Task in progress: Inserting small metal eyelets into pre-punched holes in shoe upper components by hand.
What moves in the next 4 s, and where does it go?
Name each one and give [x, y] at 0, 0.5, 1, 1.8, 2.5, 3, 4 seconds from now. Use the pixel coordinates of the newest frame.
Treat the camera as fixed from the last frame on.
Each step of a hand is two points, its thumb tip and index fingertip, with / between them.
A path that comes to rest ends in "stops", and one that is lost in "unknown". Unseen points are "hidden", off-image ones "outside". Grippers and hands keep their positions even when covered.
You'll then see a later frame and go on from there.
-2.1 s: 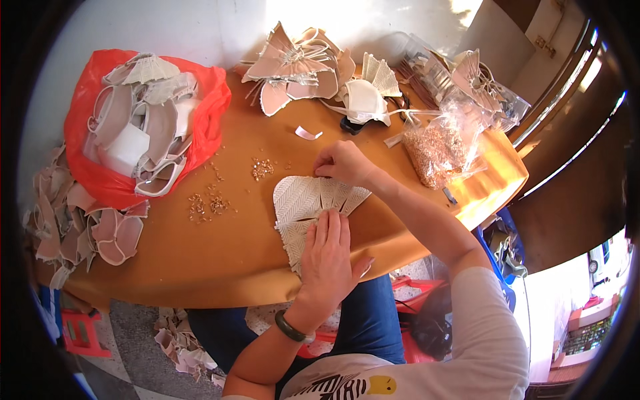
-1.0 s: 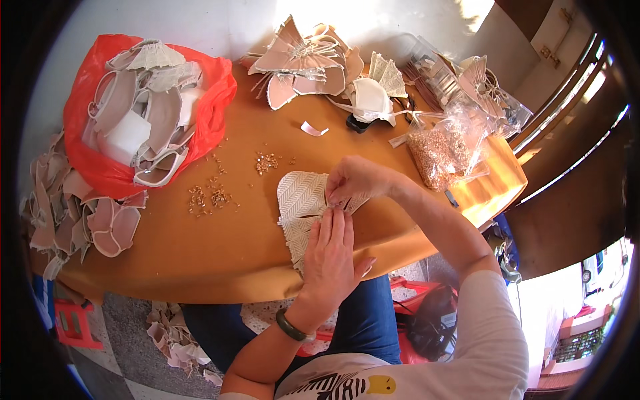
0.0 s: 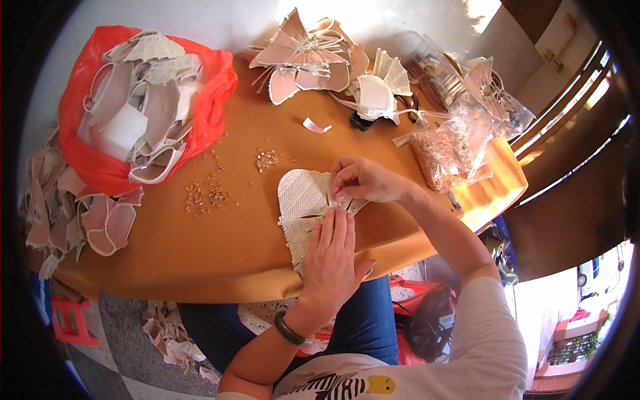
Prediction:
left hand: [373, 259]/[347, 216] [373, 259]/[348, 215] [367, 257]/[333, 217] [319, 237]/[315, 216] [320, 239]/[308, 213] [319, 241]/[308, 215] [317, 238]/[314, 202]
right hand: [339, 202]/[337, 197] [334, 203]/[333, 198] [335, 201]/[334, 195] [301, 159]/[301, 156] [327, 202]/[321, 200] [325, 204]/[323, 198] [327, 206]/[321, 205]

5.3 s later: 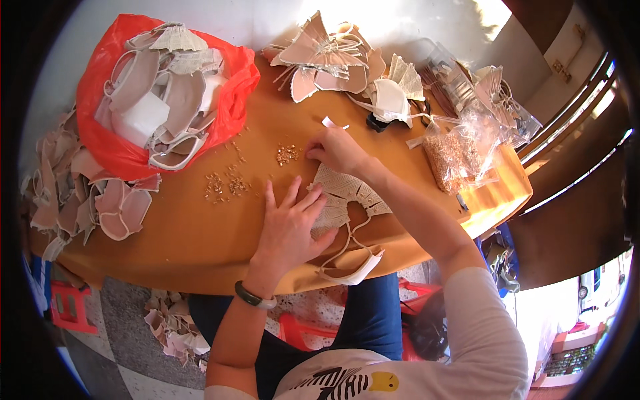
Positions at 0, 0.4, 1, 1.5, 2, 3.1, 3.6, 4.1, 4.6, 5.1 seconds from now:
cream woven shoe upper with heel strap: [339, 196] [334, 200] [333, 201] [332, 202] [332, 201] [334, 200] [338, 190] [337, 191] [358, 193] [172, 7]
right hand: [310, 156]/[307, 153] [342, 202]/[340, 200] [341, 211]/[338, 208] [340, 211]/[339, 207] [338, 213]/[338, 206] [331, 199]/[329, 195] [334, 215]/[331, 210] [335, 216]/[330, 209] [378, 175]/[374, 168] [404, 154]/[403, 152]

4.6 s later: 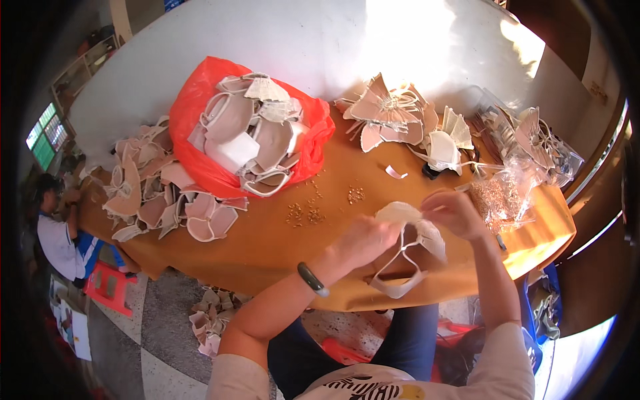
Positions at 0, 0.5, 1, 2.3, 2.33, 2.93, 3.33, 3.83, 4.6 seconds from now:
cream woven shoe upper with heel strap: [410, 230] [259, 61] [258, 97] [251, 89] stops
cream woven shoe upper with pink lining: [447, 142] [447, 142] [445, 144] [492, 56] [495, 60] [420, 173] [363, 284] [364, 280] [314, 282]
left hand: [385, 232]/[393, 221] [230, 49]/[234, 41] [216, 84]/[221, 71] [284, 117]/[283, 89] [300, 120]/[299, 93] [398, 241]/[366, 177] [358, 299]/[353, 279] [337, 305]/[332, 294] [319, 296]/[324, 283]
right hand: [427, 216]/[424, 210] [451, 199]/[450, 197] [435, 148]/[445, 143] [498, 17]/[499, 19] [498, 11]/[499, 13] [435, 113]/[418, 109] [428, 226]/[418, 224] [403, 275]/[402, 267] [331, 261]/[331, 253]

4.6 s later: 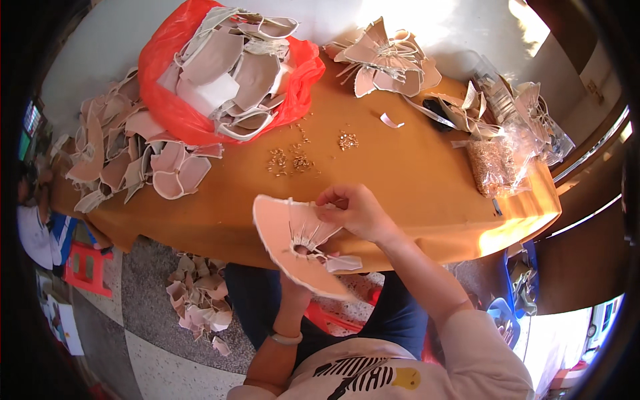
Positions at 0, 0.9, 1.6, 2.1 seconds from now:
cream woven shoe upper with pink lining: [300, 243] [288, 252] [300, 242] [298, 247]
left hand: [305, 258]/[309, 244] [323, 256]/[310, 238] [321, 254]/[314, 234] [318, 252]/[308, 236]
right hand: [319, 217]/[318, 208] [334, 227]/[331, 227] [334, 249]/[330, 243] [334, 234]/[334, 226]

